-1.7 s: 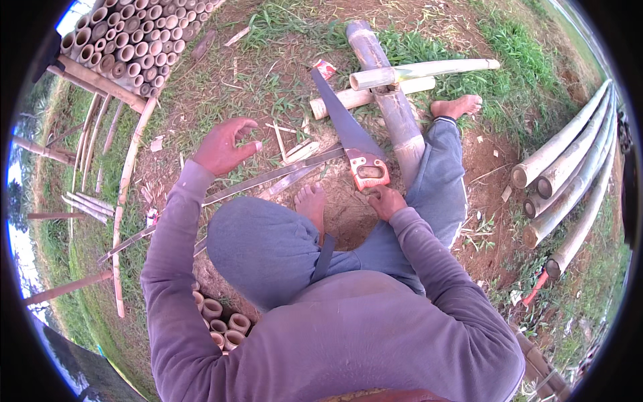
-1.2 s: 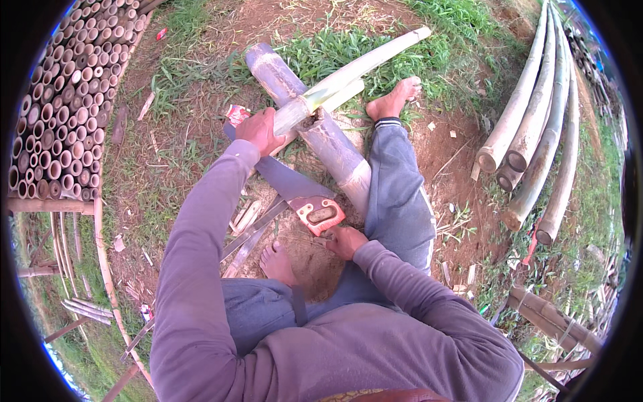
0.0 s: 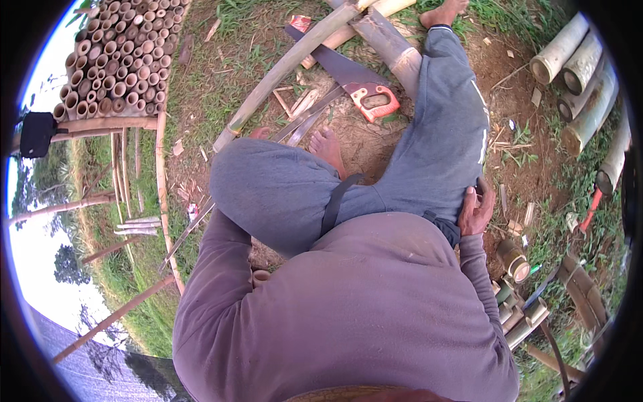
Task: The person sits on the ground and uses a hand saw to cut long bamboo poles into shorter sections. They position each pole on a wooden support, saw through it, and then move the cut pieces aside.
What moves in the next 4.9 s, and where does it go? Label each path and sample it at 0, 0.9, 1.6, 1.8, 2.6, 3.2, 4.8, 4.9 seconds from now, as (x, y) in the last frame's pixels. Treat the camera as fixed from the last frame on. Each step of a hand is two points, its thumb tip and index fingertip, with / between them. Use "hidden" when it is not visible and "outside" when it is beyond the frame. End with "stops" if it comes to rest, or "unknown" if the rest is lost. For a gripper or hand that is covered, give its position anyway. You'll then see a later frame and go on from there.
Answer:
gray-green bamboo pole: (286, 64) (286, 64) (286, 64) (286, 64) (286, 64) (286, 64) (325, 51) (325, 52)
pale split bamboo slat: (301, 131) (275, 162) (262, 116) (298, 76) (277, 84) (284, 82) (309, 58) (310, 59)
left hand: (335, 140)/(323, 137) (291, 164)/(290, 160) (290, 104)/(280, 96) (261, 122)/(256, 123) (225, 158)/(227, 158) (222, 169)/(221, 168) (283, 104)/(274, 86) (280, 107)/(271, 89)
right hand: (469, 187)/(477, 178) (462, 132)/(470, 125) (384, 62)/(369, 41) (432, 50)/(428, 29) (380, 39)/(360, 22) (359, 37)/(340, 24) (369, 99)/(363, 81) (378, 115)/(374, 98)

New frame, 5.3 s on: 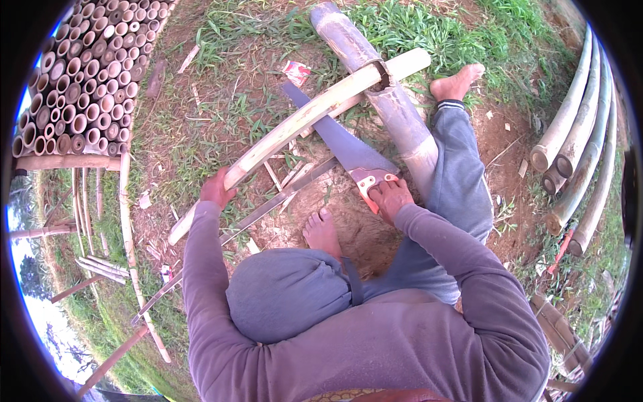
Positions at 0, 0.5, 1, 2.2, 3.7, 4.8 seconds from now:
hand saw with orange handle: (347, 149) (422, 190) (401, 135) (391, 115) (402, 135) (387, 121)
gray-green bamboo pole: (299, 128) (295, 133) (293, 133) (295, 132) (281, 134) (281, 134)
pale split bamboo slat: (288, 128) (283, 133) (282, 133) (280, 135) (252, 215) (252, 215)
left hand: (237, 190)/(228, 167) (239, 191)/(227, 166) (237, 191)/(225, 170) (238, 189)/(226, 168) (356, 85)/(341, 88) (355, 82)/(342, 91)
right hand: (382, 209)/(376, 191) (472, 243)/(482, 233) (432, 187)/(442, 177) (430, 166)/(434, 162) (443, 188)/(448, 165) (428, 175)/(434, 152)

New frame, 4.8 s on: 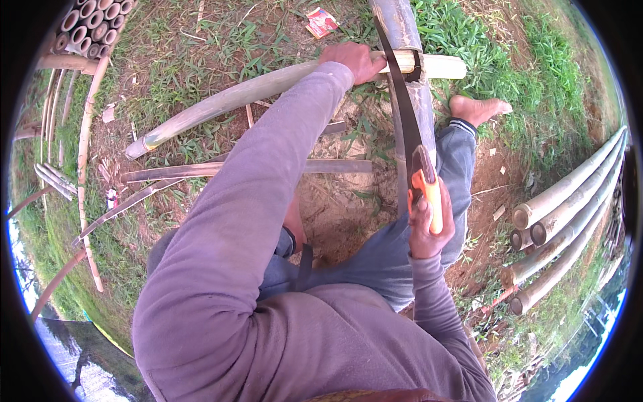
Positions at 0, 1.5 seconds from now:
hand saw with orange handle: (408, 121) (393, 74)
left hand: (380, 59)/(360, 61) (360, 80)/(357, 60)
right hand: (421, 190)/(435, 169) (408, 139)/(422, 123)

